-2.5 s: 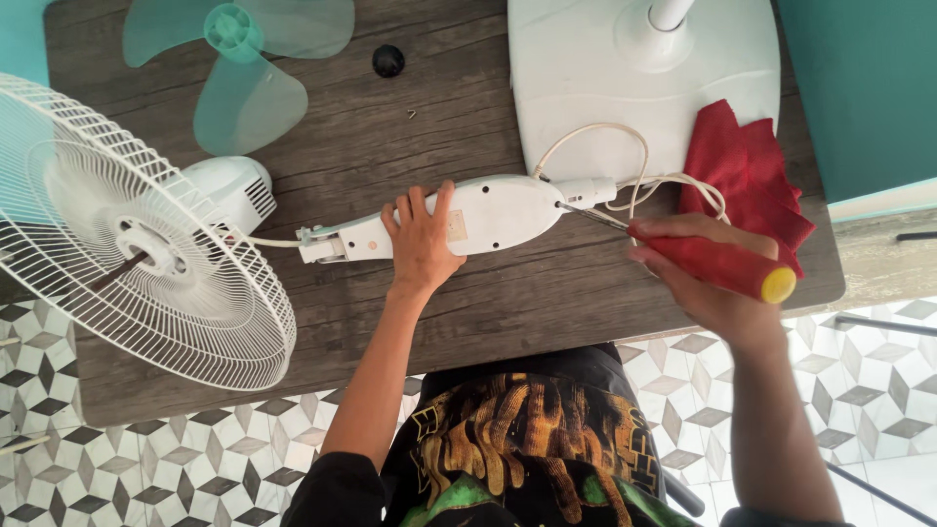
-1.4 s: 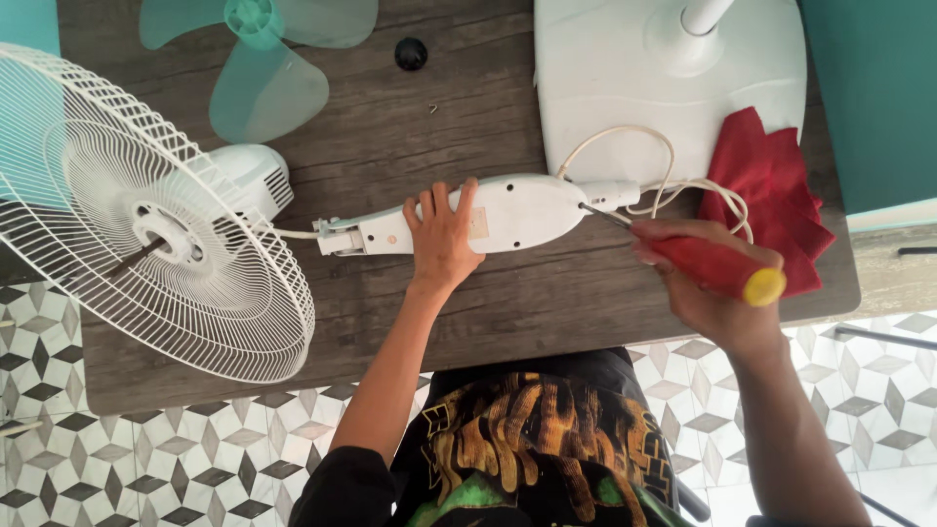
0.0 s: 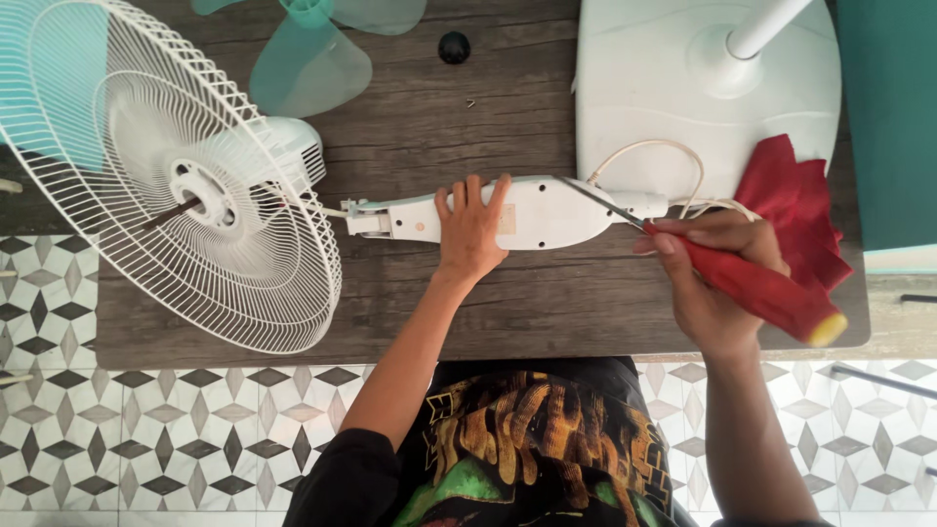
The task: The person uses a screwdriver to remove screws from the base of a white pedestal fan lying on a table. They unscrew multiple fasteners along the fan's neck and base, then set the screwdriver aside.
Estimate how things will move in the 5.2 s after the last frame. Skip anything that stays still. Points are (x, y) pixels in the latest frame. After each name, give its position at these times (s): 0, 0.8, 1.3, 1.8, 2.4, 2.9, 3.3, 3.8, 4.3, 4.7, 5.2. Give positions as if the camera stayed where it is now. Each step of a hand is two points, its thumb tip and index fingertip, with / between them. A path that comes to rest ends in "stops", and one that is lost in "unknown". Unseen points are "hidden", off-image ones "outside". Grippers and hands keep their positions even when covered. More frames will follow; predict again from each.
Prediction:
red screwdriver with yellow cap: (710, 263) (663, 246) (633, 216) (645, 226) (672, 209) (671, 137) (562, 104) (550, 93) (571, 97) (647, 174) (670, 255)
white fan head with grille and neck: (369, 221) (368, 221) (369, 221) (372, 220) (385, 215) (398, 212) (400, 207) stops
small metal screw: (471, 102) (471, 102) (471, 102) (471, 102) (471, 102) (471, 102) (471, 102) (462, 87) (464, 81) (485, 144) (506, 205)
left hand: (503, 244)/(507, 178) (503, 245)/(507, 175) (501, 247)/(507, 175) (503, 238)/(509, 174) (448, 230)/(430, 191) (463, 237)/(448, 181) (462, 235)/(448, 177) (460, 233)/(446, 178) (462, 236)/(448, 180) (463, 233)/(446, 175) (467, 231)/(447, 172)
right hand: (665, 231)/(701, 235) (611, 225)/(647, 229) (581, 226)/(577, 201) (596, 176)/(599, 200) (624, 172)/(624, 195) (653, 116)/(641, 119) (537, 92)/(548, 86) (523, 84)/(534, 79) (551, 81)/(564, 78) (628, 156)/(638, 157) (648, 239)/(664, 237)

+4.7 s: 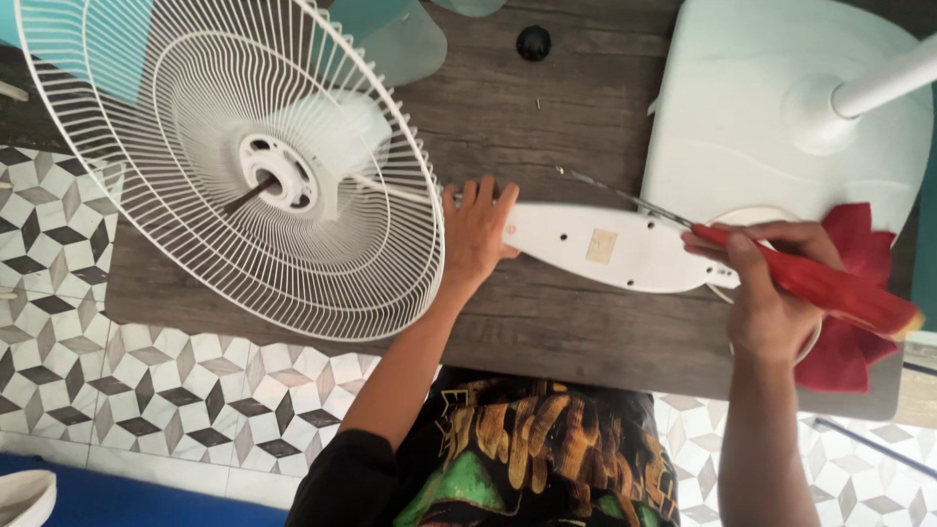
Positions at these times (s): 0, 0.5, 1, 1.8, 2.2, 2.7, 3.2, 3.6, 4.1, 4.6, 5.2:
red screwdriver with yellow cap: (754, 259) (750, 341) (752, 337) (737, 332) (737, 332) (737, 332) (690, 313) (631, 271) (627, 245) (600, 249) (581, 272)
white fan head with grille and neck: (457, 214) (457, 211) (457, 211) (457, 209) (455, 208) (456, 208) (458, 206) (455, 205) (471, 208) (470, 190) (454, 229)
small metal screw: (561, 170) (564, 236) (572, 230) (561, 231) (561, 234) (562, 234) hidden hidden hidden hidden hidden
left hand: (512, 253)/(511, 192) (515, 251)/(512, 189) (516, 251)/(512, 188) (513, 250)/(510, 188) (514, 250)/(510, 187) (514, 248)/(510, 189) (515, 247)/(513, 187) (525, 261)/(517, 184) (639, 340)/(618, 225) (673, 250)/(633, 262) (641, 283)/(620, 238)
right hand: (738, 236)/(747, 239) (730, 320)/(747, 321) (728, 313)/(747, 318) (716, 310)/(728, 315) (715, 312)/(729, 316) (706, 308)/(720, 310) (638, 294)/(661, 291) (588, 283)/(601, 260) (583, 248)/(603, 232) (574, 257)/(617, 202) (573, 284)/(601, 211)

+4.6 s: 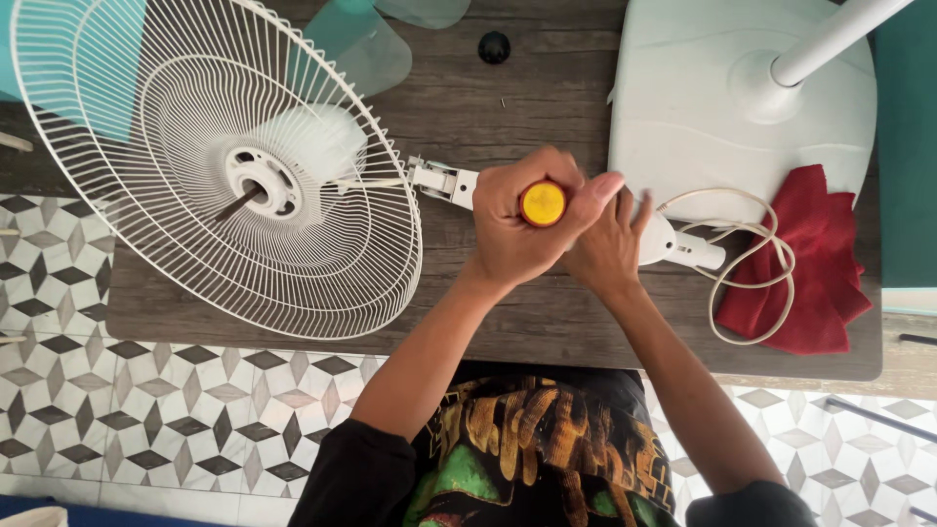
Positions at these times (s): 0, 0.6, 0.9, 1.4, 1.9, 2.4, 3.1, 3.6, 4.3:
red screwdriver with yellow cap: (542, 203) (520, 219) (559, 232) (510, 171) (536, 194) (526, 233) (533, 203) (497, 248) (489, 222)
white fan head with grille and neck: (435, 180) (425, 219) (418, 222) (422, 219) (416, 218) (421, 220) (427, 225) (421, 216) (415, 223)
left hand: (603, 193)/(575, 212) (572, 220)/(551, 185) (620, 241)/(600, 259) (538, 169)/(517, 145) (574, 212)/(535, 240) (555, 224)/(567, 236) (595, 224)/(604, 215) (543, 295)/(502, 295) (541, 200)/(530, 250)
right hand: (546, 236)/(578, 178) (549, 263)/(566, 189) (549, 245)/(568, 207) (547, 265)/(560, 191) (549, 268)/(558, 202) (544, 262)/(562, 199) (541, 261)/(569, 202) (543, 262)/(559, 195) (546, 270)/(558, 197)

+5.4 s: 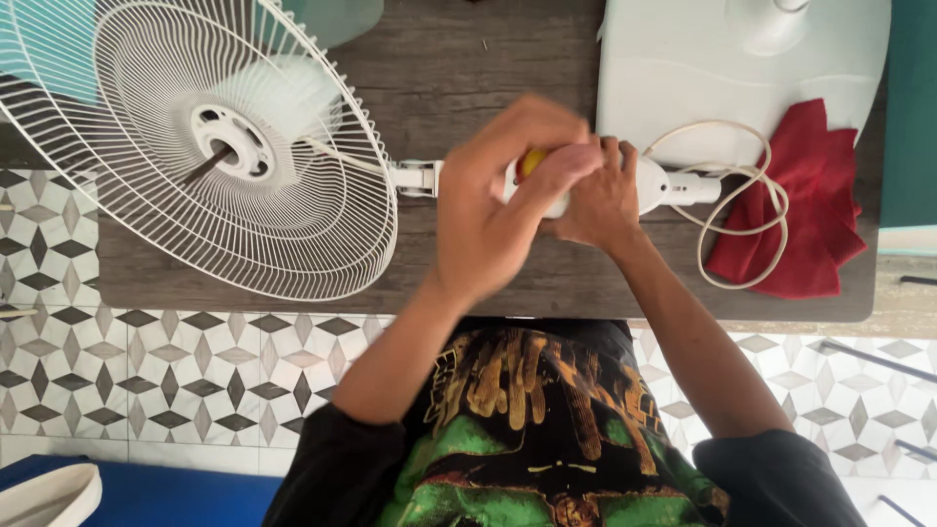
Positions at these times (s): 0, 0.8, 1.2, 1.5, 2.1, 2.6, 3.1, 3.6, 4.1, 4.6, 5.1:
red screwdriver with yellow cap: (530, 165) (543, 132) (552, 206) (555, 168) (539, 208) (497, 148) (522, 243) (561, 220) (470, 196) (490, 157) (504, 163)
left hand: (584, 168)/(587, 177) (596, 151)/(590, 124) (629, 232)/(606, 246) (592, 205)/(599, 219) (590, 242)/(548, 253) (533, 151)/(546, 159) (520, 291)/(504, 300) (573, 212)/(588, 224) (468, 254)/(442, 229) (523, 135)/(532, 169) (530, 206)/(536, 211)
right hand: (547, 218)/(564, 157) (547, 217)/(563, 157) (549, 199)/(563, 146) (546, 211)/(562, 154) (543, 211)/(560, 154) (544, 228)/(562, 150) (540, 210)/(563, 151) (548, 200)/(559, 147) (536, 221)/(562, 150) (546, 222)/(565, 147) (538, 222)/(565, 149)

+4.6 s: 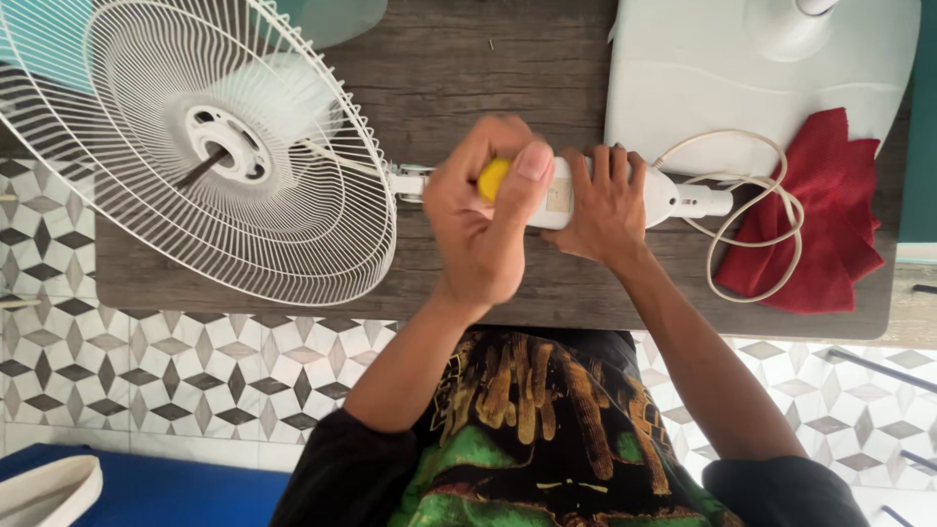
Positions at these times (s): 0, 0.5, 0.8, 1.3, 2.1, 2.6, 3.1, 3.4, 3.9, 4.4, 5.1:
red screwdriver with yellow cap: (496, 180) (511, 191) (511, 171) (549, 261) (515, 265) (500, 235) (549, 247) (518, 190) (540, 271) (509, 193) (538, 190)
left hand: (531, 160)/(540, 192) (538, 239)/(544, 242) (541, 176)/(555, 173) (556, 342)/(560, 332) (517, 318)/(483, 315) (528, 228)/(543, 252) (605, 271)/(572, 288) (551, 184)/(553, 204) (545, 315)/(539, 323) (451, 130)/(534, 205) (518, 153)/(561, 202)
right hand: (552, 231)/(573, 155) (544, 231)/(573, 157) (551, 230)/(578, 156) (562, 202)/(571, 153) (553, 220)/(571, 155) (546, 231)/(574, 155) (552, 213)/(567, 157) (548, 227)/(577, 155) (558, 217)/(571, 158) (549, 232)/(579, 161) (543, 233)/(573, 156)

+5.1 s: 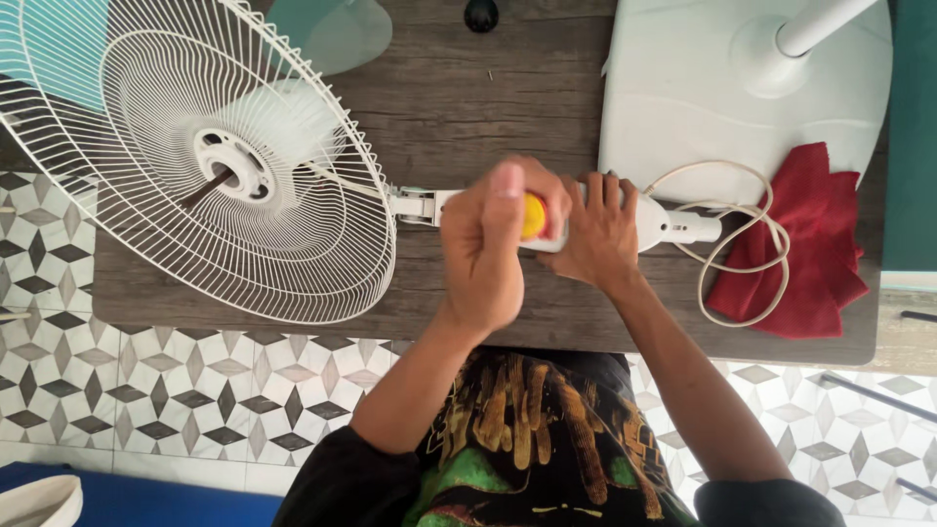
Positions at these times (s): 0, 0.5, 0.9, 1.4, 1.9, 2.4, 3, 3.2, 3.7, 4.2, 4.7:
red screwdriver with yellow cap: (530, 215) (509, 324) (487, 251) (702, 296) (803, 331) (736, 320) (688, 328) (681, 317) (696, 334) (675, 339) (674, 356)
left hand: (510, 181)/(552, 226) (562, 321)/(508, 342) (526, 196)/(494, 272) (774, 238)/(776, 312) (541, 260)/(536, 165) (534, 248)/(526, 174) stops
right hand: (537, 253)/(567, 179) (543, 244)/(567, 175) (533, 263)/(564, 183) (623, 309)/(636, 270) (759, 308)/(767, 309) (686, 300)/(702, 292) (644, 333)/(656, 309) (635, 279)/(661, 295) (642, 353)/(668, 348) (690, 319)/(698, 336) (660, 366)/(707, 350)

